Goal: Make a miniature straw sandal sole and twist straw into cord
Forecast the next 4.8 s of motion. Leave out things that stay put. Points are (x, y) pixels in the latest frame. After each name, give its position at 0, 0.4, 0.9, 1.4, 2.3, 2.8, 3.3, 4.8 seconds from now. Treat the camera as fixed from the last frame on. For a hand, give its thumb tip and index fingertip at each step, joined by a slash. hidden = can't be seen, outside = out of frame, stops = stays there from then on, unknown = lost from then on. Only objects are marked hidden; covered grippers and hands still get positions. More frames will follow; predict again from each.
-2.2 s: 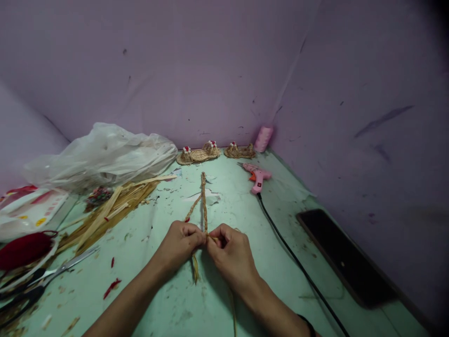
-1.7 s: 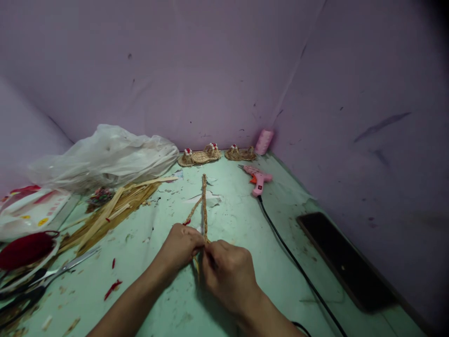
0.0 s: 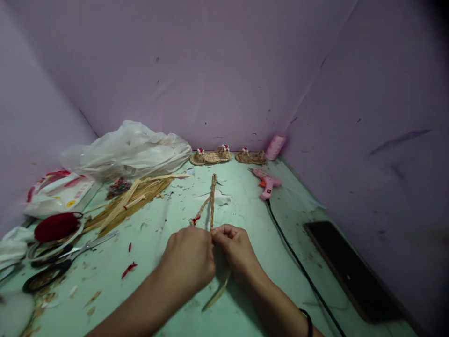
left hand: (209, 249)/(207, 256) (212, 234)/(215, 233) (210, 238)/(208, 246) (214, 240)/(211, 246) (208, 242)/(207, 249) (220, 270)/(221, 268) (216, 242)/(218, 249) (218, 246)/(214, 253)
right hand: (212, 235)/(211, 238) (213, 233)/(218, 242) (219, 237)/(214, 241) (218, 260)/(211, 260) (211, 237)/(215, 242) (213, 239)/(213, 242) (213, 244)/(214, 245) (213, 242)/(215, 248)

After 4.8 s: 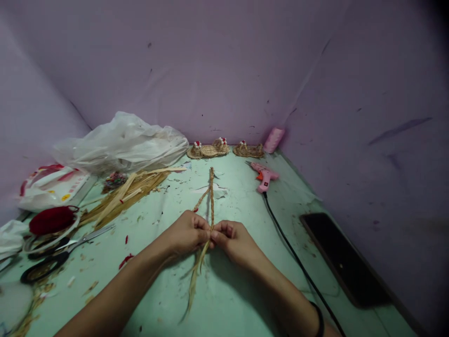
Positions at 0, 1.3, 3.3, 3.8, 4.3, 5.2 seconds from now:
braided straw cord: (212, 202) (210, 202) (201, 211) (212, 202) stops
flat straw strip: hidden hidden (208, 225) (227, 259) (226, 260) (248, 267)
right hand: (208, 234)/(211, 239) (210, 236)/(211, 240) (183, 198)/(189, 188) (226, 239)/(214, 236) (221, 238)/(214, 239) (218, 233)/(220, 244)

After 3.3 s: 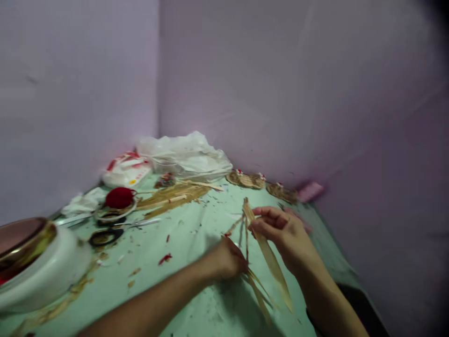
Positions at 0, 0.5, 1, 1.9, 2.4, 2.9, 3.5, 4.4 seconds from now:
braided straw cord: (247, 238) (259, 233) stops
flat straw strip: (270, 257) (267, 299) (267, 299) (291, 318) (278, 323) (256, 310) (228, 294) (218, 320)
left hand: (251, 270)/(252, 275) (264, 268)/(252, 275) (264, 270)/(252, 275) (260, 270)/(256, 277) (253, 269)/(251, 275) (252, 267)/(251, 277) (258, 271)/(252, 275) (251, 275)/(244, 287)
right hand: (250, 223)/(250, 214) (268, 277)/(255, 268) (262, 273)/(252, 271) (260, 266)/(262, 280) (257, 274)/(257, 283) (260, 277)/(255, 284) (266, 273)/(259, 268) (255, 271)/(253, 278)

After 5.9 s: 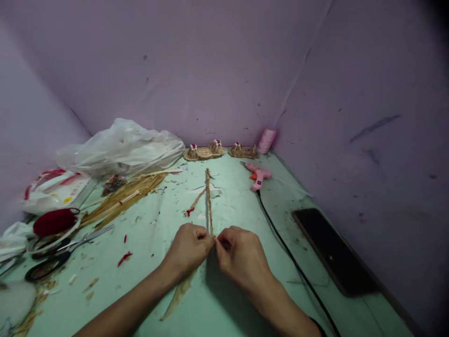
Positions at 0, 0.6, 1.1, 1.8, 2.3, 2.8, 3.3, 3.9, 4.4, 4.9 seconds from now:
flat straw strip: (181, 288) (191, 282) (189, 286) (188, 284) (189, 283) (189, 282) (187, 289) (226, 295) stops
left hand: (208, 241)/(201, 247) (209, 242)/(208, 248) (209, 243)/(207, 249) (209, 241)/(206, 247) (213, 239)/(211, 246) (212, 244)/(213, 252) (206, 243)/(201, 255) (216, 265)/(215, 274) (211, 244)/(205, 250) (208, 245)/(205, 252)
right hand: (220, 241)/(220, 250) (215, 238)/(215, 249) (209, 238)/(211, 250) (210, 254)/(204, 253) (212, 230)/(212, 236) (208, 237)/(210, 242) (211, 242)/(213, 243) (210, 241)/(212, 242) (211, 240)/(210, 244) (217, 245)/(215, 253)

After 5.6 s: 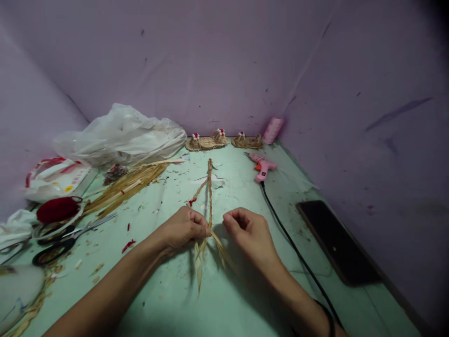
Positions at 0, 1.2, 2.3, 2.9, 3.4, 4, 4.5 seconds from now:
flat straw strip: (226, 259) (236, 271) (183, 279) (201, 281) (196, 275) (196, 273) (197, 285)
left hand: (210, 235)/(208, 236) (212, 233)/(211, 243) (206, 239)/(206, 242) (195, 242)/(192, 252) (107, 181)/(112, 182) (126, 175)/(130, 176) (188, 231)/(188, 239)
right hand: (220, 221)/(218, 230) (209, 230)/(213, 235) (212, 235)/(214, 244) (205, 233)/(211, 241) (201, 235)/(210, 248) (200, 235)/(209, 247) (204, 233)/(208, 240)

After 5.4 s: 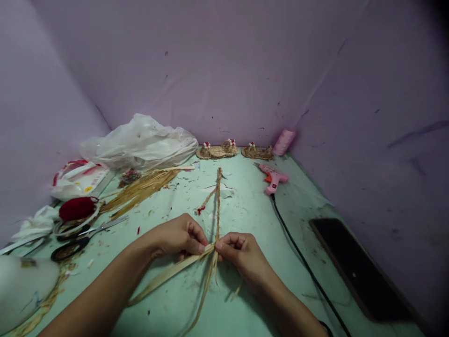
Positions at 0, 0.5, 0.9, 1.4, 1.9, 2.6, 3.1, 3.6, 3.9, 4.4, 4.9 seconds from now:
flat straw strip: (206, 290) (201, 292) (202, 292) (203, 298) (205, 299) (190, 286) (191, 288) (194, 287) (198, 289) (205, 292) (210, 297)
flat straw strip: (172, 272) (164, 276) (187, 287) (165, 296) (225, 294) (258, 296) (252, 300) (263, 300) (256, 292) (270, 297) (285, 302)
left hand: (205, 254)/(208, 253) (201, 248)/(201, 252) (206, 252)/(208, 253) (208, 252)/(211, 252) (219, 251)/(213, 250) (214, 253)/(210, 251) (214, 257)/(212, 252) (221, 255)/(214, 253) (222, 251)/(213, 254) (216, 252)/(214, 260) (221, 253)/(221, 259)
right hand: (212, 245)/(215, 251) (212, 244)/(214, 252) (212, 244)/(212, 251) (211, 246)/(212, 252) (212, 244)/(217, 246) (214, 247)/(216, 250) (214, 250)/(217, 252) (217, 254)/(221, 247) (215, 253)/(220, 248) (225, 254)/(223, 257) (225, 275)/(215, 278)

